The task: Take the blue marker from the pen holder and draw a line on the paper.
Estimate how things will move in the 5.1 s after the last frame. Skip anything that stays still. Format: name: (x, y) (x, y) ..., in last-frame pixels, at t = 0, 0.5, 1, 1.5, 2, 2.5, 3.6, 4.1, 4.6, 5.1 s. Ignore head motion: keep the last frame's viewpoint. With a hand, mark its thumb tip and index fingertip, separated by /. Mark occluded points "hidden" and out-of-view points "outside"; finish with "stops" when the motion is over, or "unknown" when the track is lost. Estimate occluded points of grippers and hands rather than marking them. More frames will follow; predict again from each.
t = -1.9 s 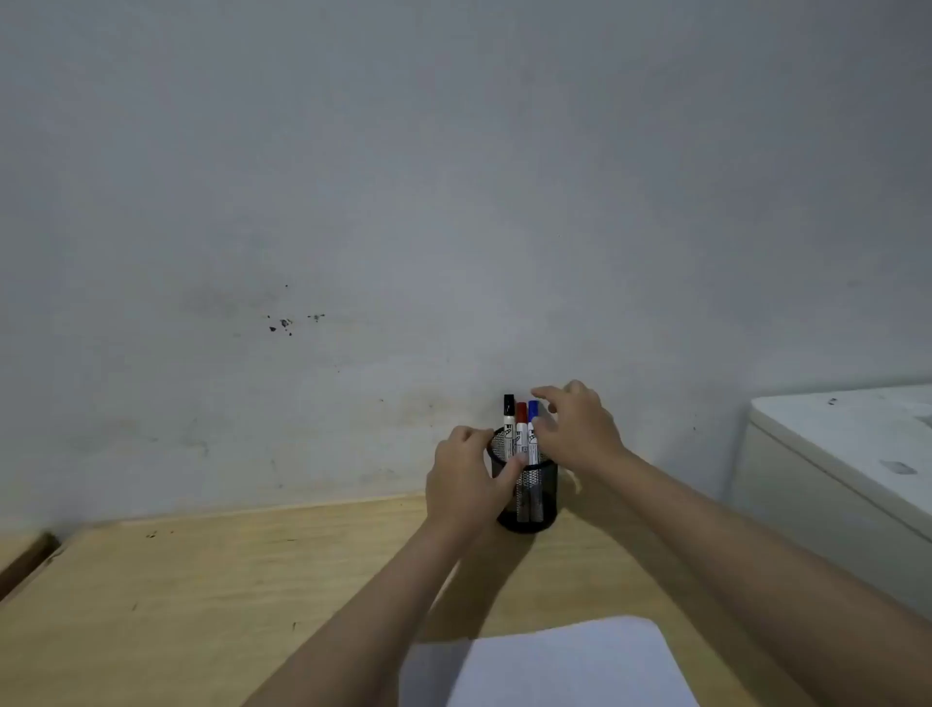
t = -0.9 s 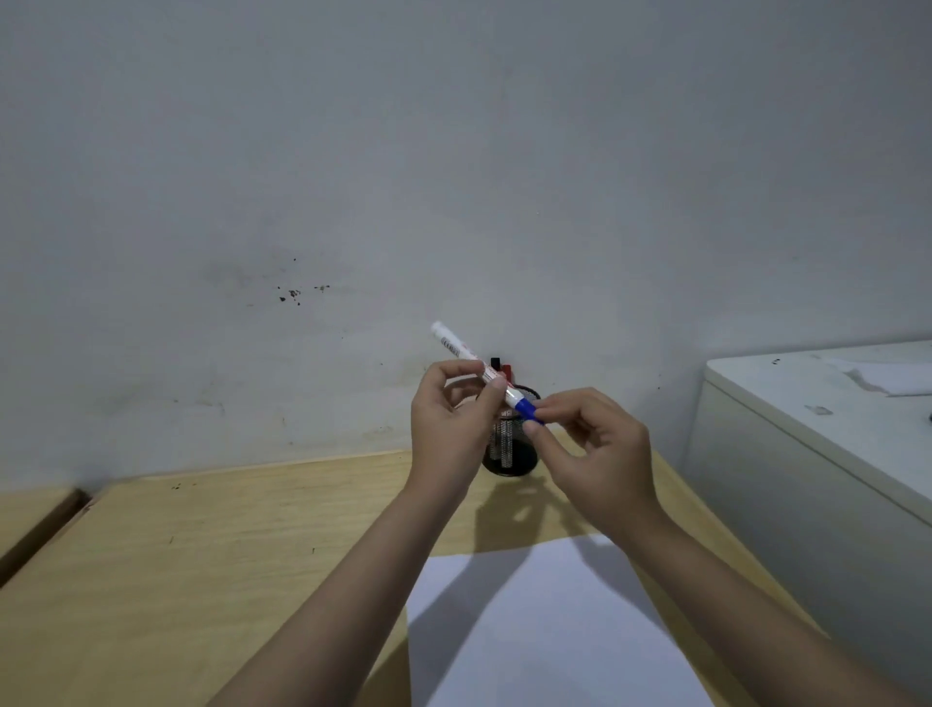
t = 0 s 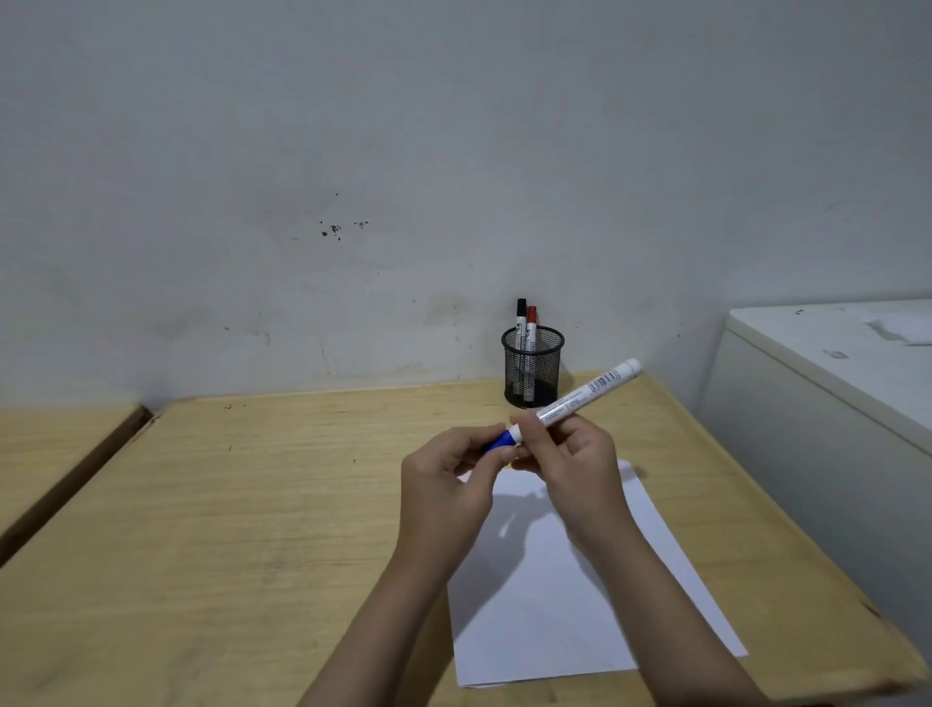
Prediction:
blue marker with white barrel: (571, 402) (608, 382) (559, 416) (504, 439) (496, 443) (491, 453) (522, 438) (523, 414) (523, 400) (485, 366)
blue marker cap: (498, 443) (441, 445) (434, 441) (432, 440) (432, 440) (432, 440) (434, 442) (435, 419) (451, 412) (431, 372)
left hand: (506, 450)/(510, 427) (439, 444)/(448, 433) (440, 452)/(438, 422) (457, 509)/(444, 477) (453, 504)/(439, 469) (452, 506)/(439, 474) (439, 451)/(445, 418) (436, 428)/(438, 420) (456, 421)/(458, 409) (441, 373)/(437, 365)
right hand: (518, 412)/(511, 429) (554, 386)/(553, 398) (500, 420)/(507, 423) (459, 438)/(471, 444) (454, 447)/(470, 454) (449, 454)/(463, 461) (488, 419)/(501, 433) (487, 397)/(497, 412) (473, 394)/(486, 406) (478, 383)/(500, 395)

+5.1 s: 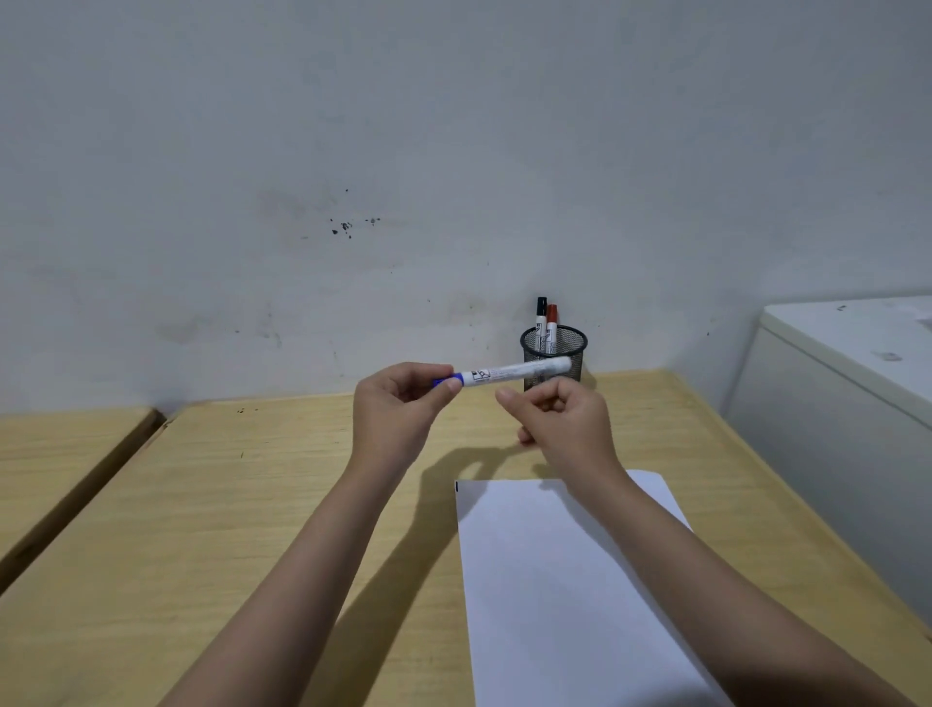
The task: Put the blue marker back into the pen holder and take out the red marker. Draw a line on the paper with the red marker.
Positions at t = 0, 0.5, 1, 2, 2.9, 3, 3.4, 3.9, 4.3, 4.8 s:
blue marker with white barrel: (505, 373) (573, 322) (565, 339) stops
blue marker cap: (449, 380) (573, 266) (574, 298) (574, 306) stops
red marker with white barrel: (552, 338) (552, 338) (552, 338) (563, 313) (567, 405) (575, 417) (589, 475) (650, 442) (633, 447) (570, 426)
red marker cap: (552, 313) (552, 313) (552, 313) (590, 288) (499, 446) (503, 458) (514, 515) (457, 491) (457, 470) (458, 452)
left hand: (459, 381)/(454, 372) (510, 316)/(498, 315) (547, 343)/(523, 334) (549, 343)/(536, 326) (538, 438)/(532, 411) (533, 462)/(528, 434) (518, 520)/(526, 512) (453, 478)/(463, 486) (456, 450)/(456, 446) (461, 473)/(451, 453)
right hand: (498, 391)/(521, 403) (569, 299)/(581, 255) (567, 311)/(578, 292) (590, 293)/(590, 281) (555, 389)/(555, 401) (564, 401)/(562, 413) (541, 483)/(530, 492) (600, 433)/(588, 445) (585, 454)/(576, 456) (509, 429)/(526, 433)

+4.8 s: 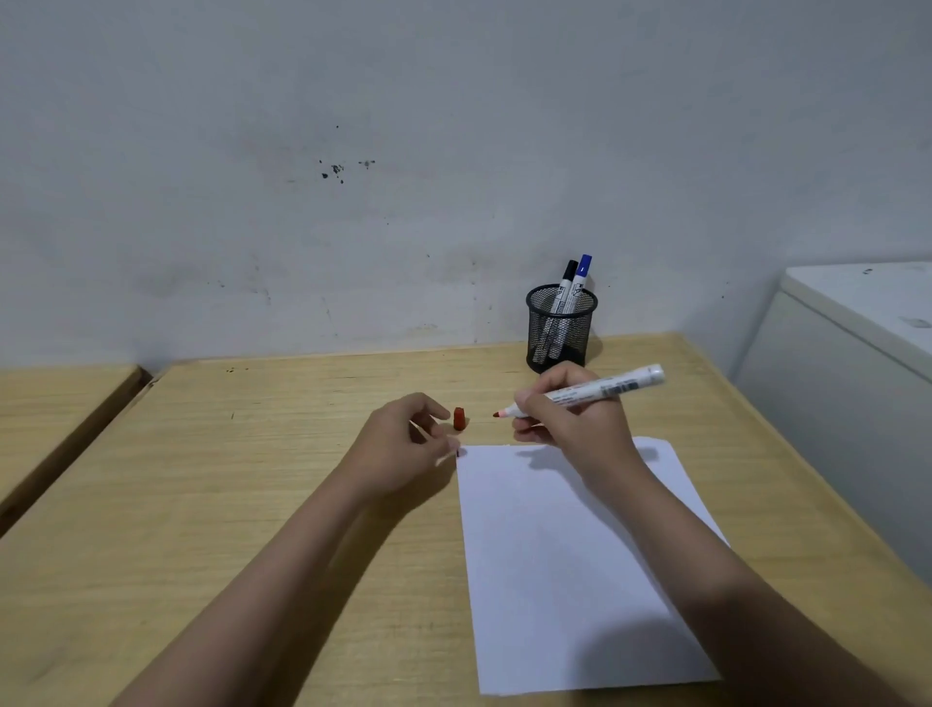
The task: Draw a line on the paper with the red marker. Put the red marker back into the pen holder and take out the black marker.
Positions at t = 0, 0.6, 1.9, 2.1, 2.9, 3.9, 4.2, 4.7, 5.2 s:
red marker with white barrel: (580, 394) (520, 420) (513, 425) (513, 424) (566, 392) (620, 381) (559, 340) (567, 308) (591, 281)
red marker cap: (459, 418) (459, 418) (459, 418) (459, 418) (469, 411) (517, 398) (482, 364) (553, 275) (605, 244)
left hand: (461, 440)/(450, 419) (473, 479)/(458, 445) (473, 480)/(457, 449) (473, 480)/(458, 449) (466, 408)/(466, 400) (510, 406)/(514, 390) (477, 368)/(477, 355) (507, 294)/(503, 289) (556, 299)/(532, 291)
right hand: (514, 396)/(532, 400) (468, 418)/(493, 428) (473, 427)/(490, 436) (474, 428)/(491, 435) (521, 366)/(537, 388) (540, 361)/(571, 386) (532, 339)/(534, 377) (568, 299)/(560, 254) (601, 263)/(604, 238)

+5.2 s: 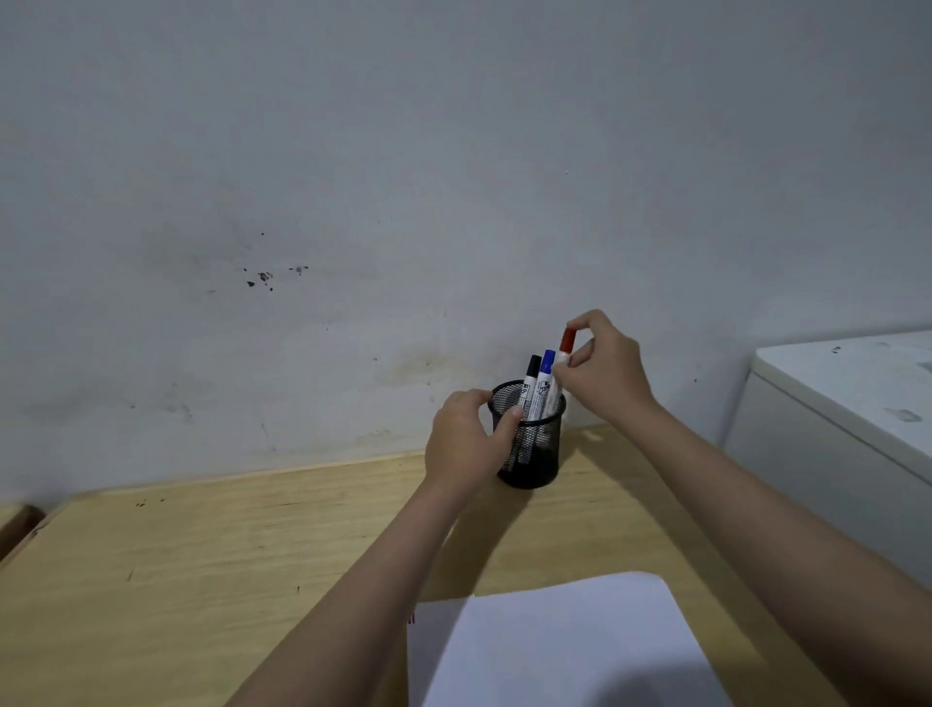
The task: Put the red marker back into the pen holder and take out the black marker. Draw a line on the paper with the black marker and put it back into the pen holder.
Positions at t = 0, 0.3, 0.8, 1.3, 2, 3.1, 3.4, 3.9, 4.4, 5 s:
red marker with white barrel: (556, 385) (546, 403) (537, 407) stops
red marker cap: (568, 340) (556, 363) (551, 361) stops
black marker with white barrel: (523, 407) (523, 407) (520, 399) (556, 371) (495, 515) (627, 494) (616, 529) (578, 574) (488, 582) (480, 586)
black marker cap: (534, 366) (534, 366) (528, 359) (600, 349) (445, 587) (430, 576) (403, 551) (404, 567) stops
left hand: (519, 405)/(494, 393) (519, 404)/(496, 395) (519, 404)/(495, 397) (489, 421)/(500, 419) (483, 534)/(483, 512) (429, 584)/(437, 567) (405, 553)/(410, 543) (394, 580)/(384, 546) (423, 679)/(413, 609) (419, 663)/(409, 611)
right hand: (565, 361)/(566, 334) (549, 373)/(554, 339) (517, 364)/(531, 356) (609, 347)/(611, 335) (513, 506)/(525, 477) (568, 476)/(557, 503) (558, 514)/(558, 538) (501, 555)/(520, 576) (435, 568)/(448, 588) (434, 579)/(442, 594)

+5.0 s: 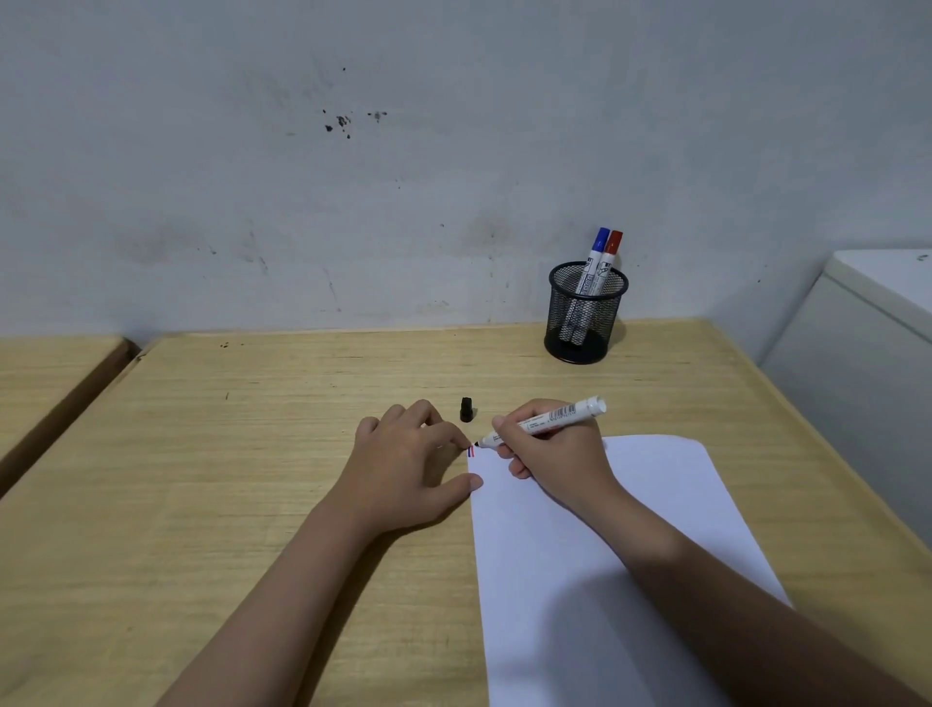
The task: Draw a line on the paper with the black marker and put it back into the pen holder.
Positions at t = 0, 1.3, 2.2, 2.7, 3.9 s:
black marker with white barrel: (542, 423) (576, 408) (618, 381) (618, 352) (634, 235)
black marker cap: (466, 410) (466, 410) (511, 390) (515, 360) (665, 174)
left hand: (483, 478)/(470, 444) (476, 432)/(481, 394) (508, 403)/(516, 381) (514, 369)/(519, 352) (577, 276)/(554, 266)
right hand: (496, 418)/(502, 433) (532, 393)/(538, 407) (551, 360)/(562, 384) (566, 323)/(546, 348) (646, 194)/(667, 164)

